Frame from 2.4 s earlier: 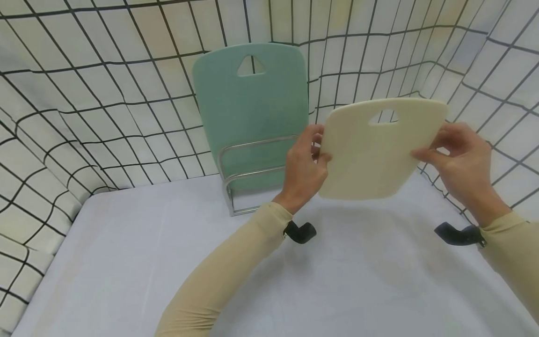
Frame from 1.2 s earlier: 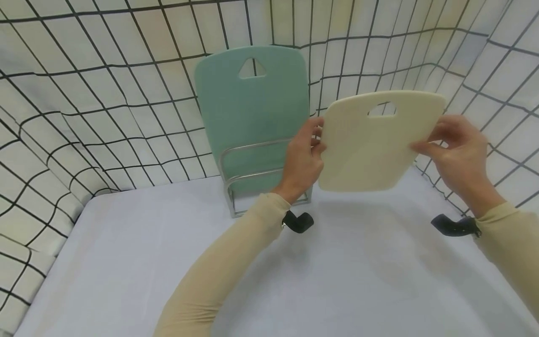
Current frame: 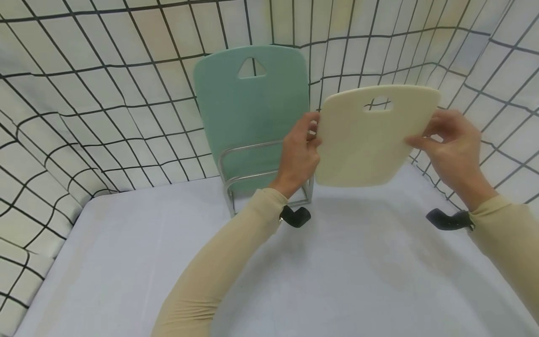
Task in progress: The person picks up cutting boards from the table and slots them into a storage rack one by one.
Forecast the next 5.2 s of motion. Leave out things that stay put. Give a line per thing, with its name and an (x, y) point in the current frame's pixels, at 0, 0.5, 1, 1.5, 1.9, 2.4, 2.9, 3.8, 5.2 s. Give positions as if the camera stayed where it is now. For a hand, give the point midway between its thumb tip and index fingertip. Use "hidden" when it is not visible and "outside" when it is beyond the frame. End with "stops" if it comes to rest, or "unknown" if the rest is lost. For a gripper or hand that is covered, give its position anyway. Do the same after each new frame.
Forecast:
cream cutting board: (370, 137) (366, 134) (362, 133) (357, 131) (351, 130) (347, 130) (342, 130) (337, 131) (327, 130)
left hand: (309, 130) (305, 128) (301, 127) (297, 125) (292, 125) (287, 125) (282, 125) (276, 125) (267, 127)
right hand: (401, 126) (398, 123) (392, 121) (387, 121) (383, 119) (378, 119) (373, 119) (364, 119) (355, 119)

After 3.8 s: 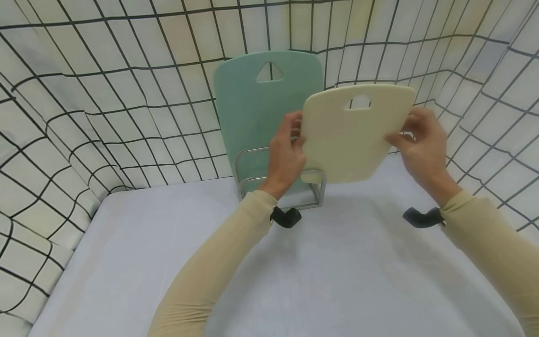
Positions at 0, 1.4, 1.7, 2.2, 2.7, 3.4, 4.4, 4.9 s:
cream cutting board: (352, 135) (342, 134) (340, 134) (334, 134) (330, 134) (324, 136) (314, 136) (312, 137)
left hand: (293, 128) (283, 130) (282, 129) (277, 129) (273, 130) (268, 130) (258, 131) (256, 132)
right hand: (380, 123) (371, 123) (368, 122) (364, 123) (359, 123) (354, 123) (344, 123) (342, 124)

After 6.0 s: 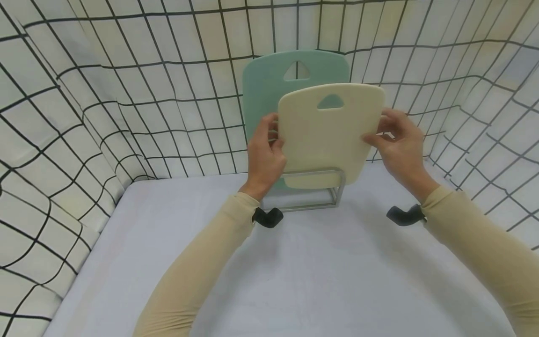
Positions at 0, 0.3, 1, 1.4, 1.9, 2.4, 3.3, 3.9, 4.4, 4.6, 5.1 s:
cream cutting board: (327, 137) (324, 137) (320, 138) (317, 139) (316, 139) (311, 141) (307, 142) (305, 144) (303, 146) stops
left hand: (271, 130) (269, 129) (264, 130) (262, 130) (261, 131) (256, 133) (252, 134) (250, 135) (250, 137) stops
right hand: (357, 124) (354, 124) (349, 125) (346, 125) (346, 126) (340, 128) (336, 129) (333, 131) (330, 133) stops

